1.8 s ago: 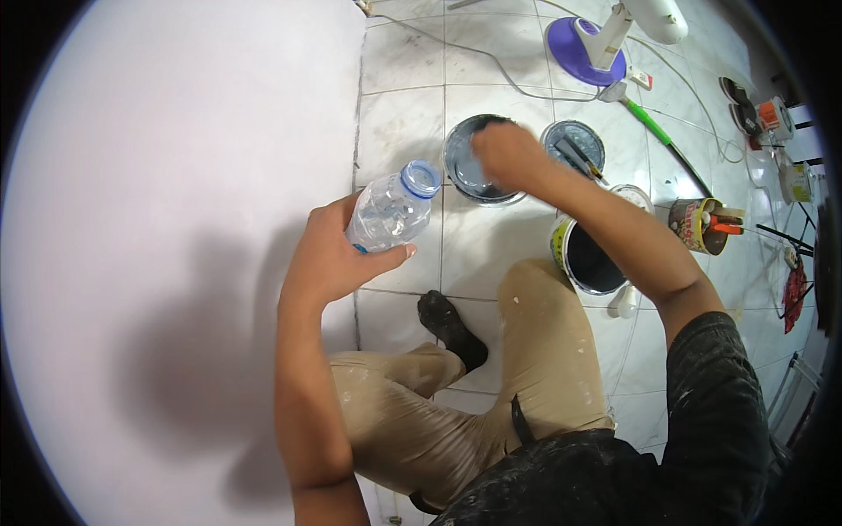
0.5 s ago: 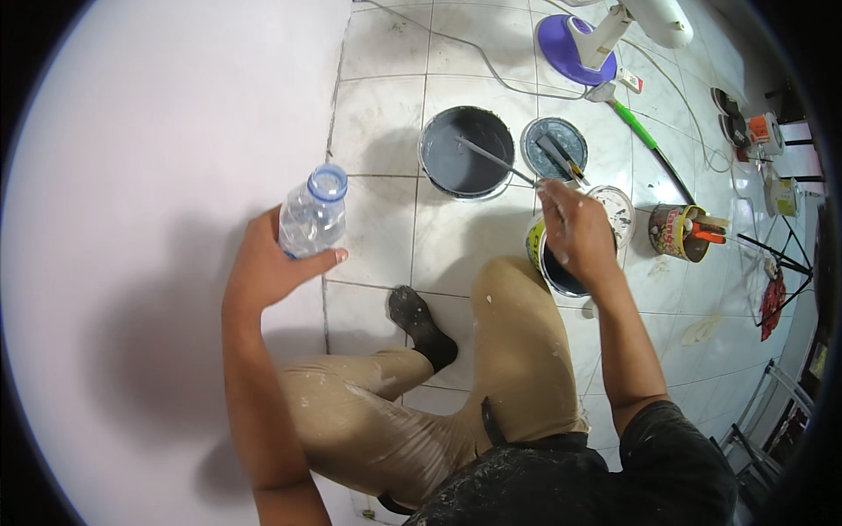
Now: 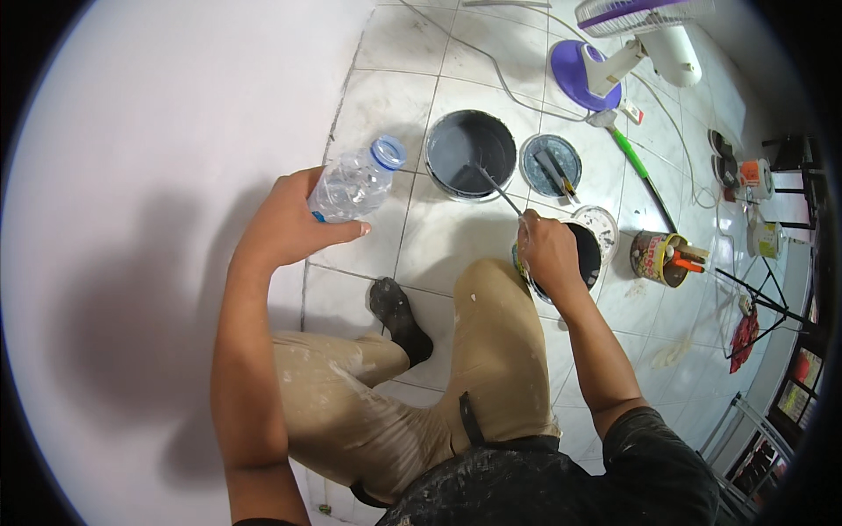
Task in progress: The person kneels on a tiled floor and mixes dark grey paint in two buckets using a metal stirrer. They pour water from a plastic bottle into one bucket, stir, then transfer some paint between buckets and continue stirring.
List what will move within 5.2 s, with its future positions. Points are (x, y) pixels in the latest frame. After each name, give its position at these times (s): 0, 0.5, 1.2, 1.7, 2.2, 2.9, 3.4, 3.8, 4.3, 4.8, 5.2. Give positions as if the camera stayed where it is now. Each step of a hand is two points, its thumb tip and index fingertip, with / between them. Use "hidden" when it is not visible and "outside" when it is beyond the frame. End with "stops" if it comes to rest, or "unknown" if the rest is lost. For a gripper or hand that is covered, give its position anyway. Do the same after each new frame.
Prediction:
clear plastic water bottle: (354, 181) (359, 189) (334, 201) (334, 199) (355, 185) (408, 156) (443, 147) (438, 138) (477, 135) (464, 119) (410, 60)
metal stirring rod: (504, 195) hidden hidden hidden (496, 183) (509, 168) (543, 209) (497, 184) (543, 203) (529, 213) (562, 197)
left hand: (367, 234)/(349, 191) (365, 240)/(346, 192) (360, 239)/(342, 183) (360, 234)/(344, 176) (374, 227)/(350, 163) (414, 204)/(396, 139) (440, 198)/(421, 134) (437, 191)/(424, 131) (470, 186)/(450, 126) (462, 170)/(434, 106) (433, 125)/(412, 80)
right hand: (526, 225)/(531, 226) (482, 140)/(484, 141) (497, 157)/(499, 153) (493, 147)/(500, 143) (534, 202)/(534, 201) (541, 187)/(546, 197) (582, 231)/(581, 252) (530, 196)/(539, 199) (582, 227)/(586, 240) (566, 233)/(571, 248) (600, 238)/(598, 253)

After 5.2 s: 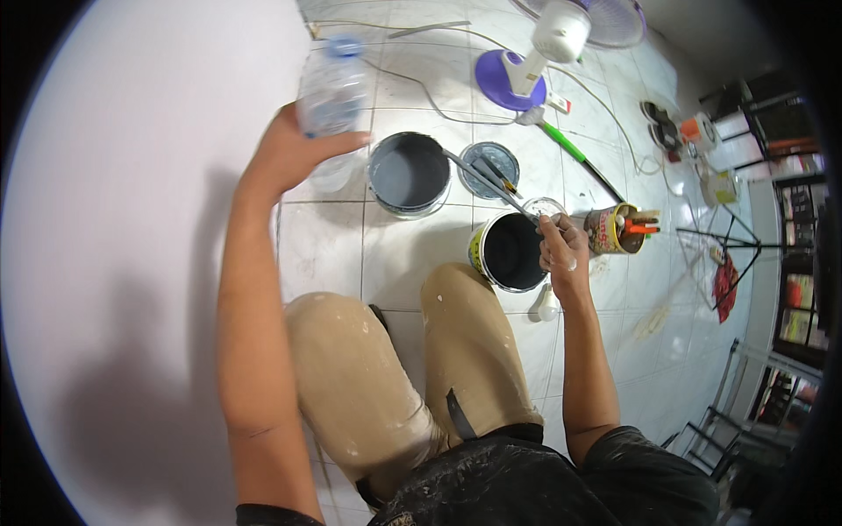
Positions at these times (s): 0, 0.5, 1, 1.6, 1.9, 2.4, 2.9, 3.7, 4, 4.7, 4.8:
clear plastic water bottle: (333, 89) (304, 212) (317, 216) stops
metal stirring rod: (497, 189) (498, 186) (516, 178) (530, 170) (506, 159) (517, 174) (477, 225) (520, 297) (510, 304) (503, 303) (503, 303)
green bucket of grey paint: (409, 174) (409, 174) (409, 174) (409, 174) (410, 174) (412, 170) (433, 174) (529, 222) (526, 233) (520, 236) (519, 235)
left hand: (364, 143)/(343, 111) (325, 217)/(308, 206) (351, 255)/(338, 253) (368, 211)/(372, 213) (382, 203)/(382, 205) (375, 189)/(378, 178) (380, 167)/(384, 160) (480, 190)/(480, 185) (482, 199)/(481, 194) (476, 205)/(474, 198) (474, 204)/(473, 198)
right hand: (541, 217)/(544, 232) (529, 221)/(529, 233) (548, 223)/(545, 233) (559, 223)/(555, 232) (540, 212)/(539, 222) (539, 225)/(537, 235) (485, 270)/(495, 269) (513, 355)/(520, 354) (501, 355)/(509, 349) (495, 349)/(499, 349) (495, 349)/(499, 348)

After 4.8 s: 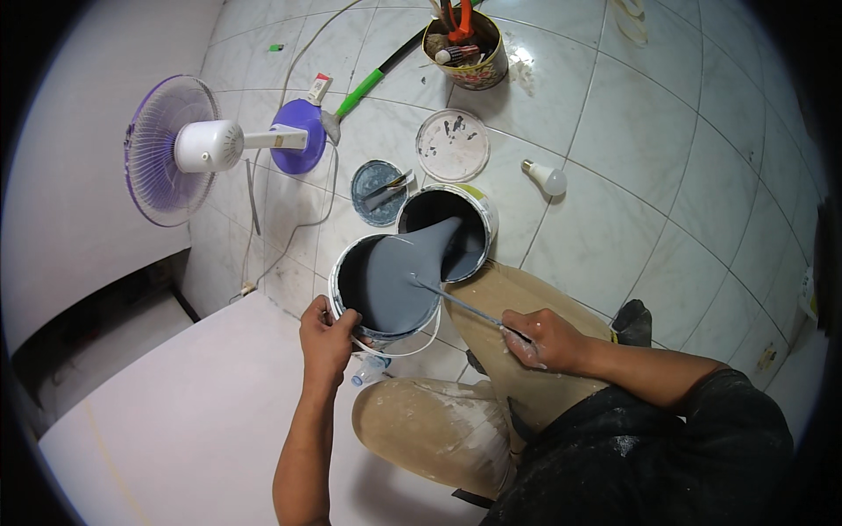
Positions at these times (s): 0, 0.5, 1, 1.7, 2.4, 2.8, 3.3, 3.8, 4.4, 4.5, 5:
clear plastic water bottle: (370, 370) (370, 370) (370, 370) (370, 370) (370, 370) (370, 370) (370, 370) (370, 370) (383, 361) (380, 361) (391, 341)
metal stirring rod: (466, 306) (459, 318) (425, 354) (372, 271) (343, 250) (379, 257) (432, 241) (442, 247) (453, 255) (454, 256) (453, 237)
green bucket of grey paint: (384, 287) (374, 296) (345, 319) (324, 277) (349, 287) stops
left hand: (352, 314)/(347, 311) (342, 330)/(337, 327) (319, 361)/(313, 336) (326, 312)/(323, 300) (361, 315)/(355, 306) (345, 313)/(343, 310) (327, 335)/(309, 329) (350, 404)/(338, 405) (396, 353)/(381, 354) (394, 350)/(379, 351) (415, 356)/(399, 333)
right hand: (508, 339)/(511, 334) (507, 354)/(510, 346) (491, 383)/(489, 375) (440, 302)/(441, 300) (379, 252)/(367, 248) (427, 252)/(434, 255) (454, 233)/(461, 230) (466, 222)/(476, 222) (454, 219)/(465, 218) (457, 234)/(467, 234) (455, 225)/(461, 224)

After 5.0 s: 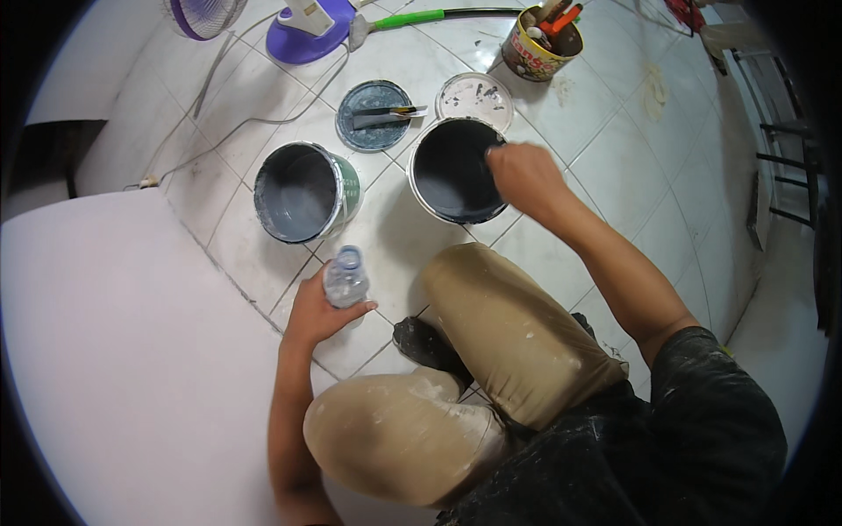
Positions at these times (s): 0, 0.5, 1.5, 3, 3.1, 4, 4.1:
clear plastic water bottle: (346, 279) (415, 245) (392, 267) (333, 359) stops
metal stirring rod: (476, 177) (487, 156) hidden hidden hidden hidden hidden
left hand: (371, 306)/(352, 273) (422, 286)/(392, 247) (404, 291)/(391, 250) (372, 409)/(378, 410) (361, 411)/(369, 411) (427, 398)/(372, 319) (417, 403)/(365, 330)
right hand: (486, 168)/(490, 170) (500, 159)/(506, 162) (485, 168)/(490, 171) (490, 145)/(497, 152) (487, 161)/(495, 167) (477, 157)/(485, 164) (465, 161)/(475, 166)

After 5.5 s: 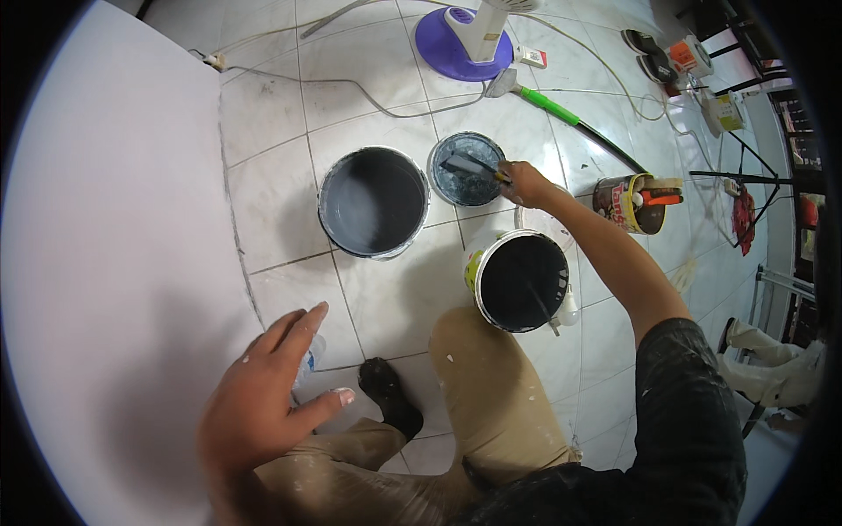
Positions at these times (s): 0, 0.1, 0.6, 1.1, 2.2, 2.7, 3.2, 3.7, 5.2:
printed bucket lid with grey underside: (467, 168) (467, 168) (467, 168) (467, 168) (432, 109) (366, 201) (362, 207) (374, 200) (374, 200)
bunch of paintbrushes: (478, 167) (484, 163) (555, 203) (562, 224) stops
left hand: (350, 397)/(321, 310) (356, 390)/(327, 302) (368, 390)/(349, 303) (361, 391)/(345, 307) (371, 383)/(342, 304) (387, 380)/(356, 308) (401, 393)/(374, 315) (420, 382)/(389, 298) (421, 372)/(387, 291)
right hand: (503, 190)/(504, 171) (510, 180)/(506, 166) (569, 215)/(569, 217) (561, 185)/(568, 167) (484, 109)/(480, 93) (412, 253)/(401, 241) (347, 215)/(339, 156) (339, 190)/(334, 130) (429, 208)/(413, 171)

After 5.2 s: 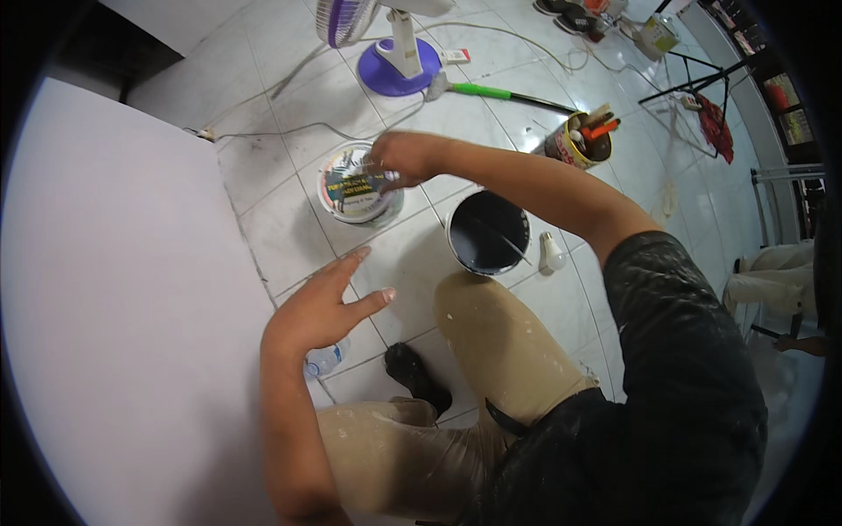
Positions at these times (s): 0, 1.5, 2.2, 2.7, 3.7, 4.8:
left hand: (394, 295)/(363, 252) (423, 264)/(383, 226) (443, 254)/(401, 219) (438, 248)/(398, 218) (437, 249)/(395, 214) (434, 254)/(391, 219)
right hand: (389, 194)/(371, 172) (498, 214)/(500, 210) (494, 226)/(497, 221) (502, 220)/(501, 214) (511, 220)/(510, 212) (500, 216)/(507, 209)

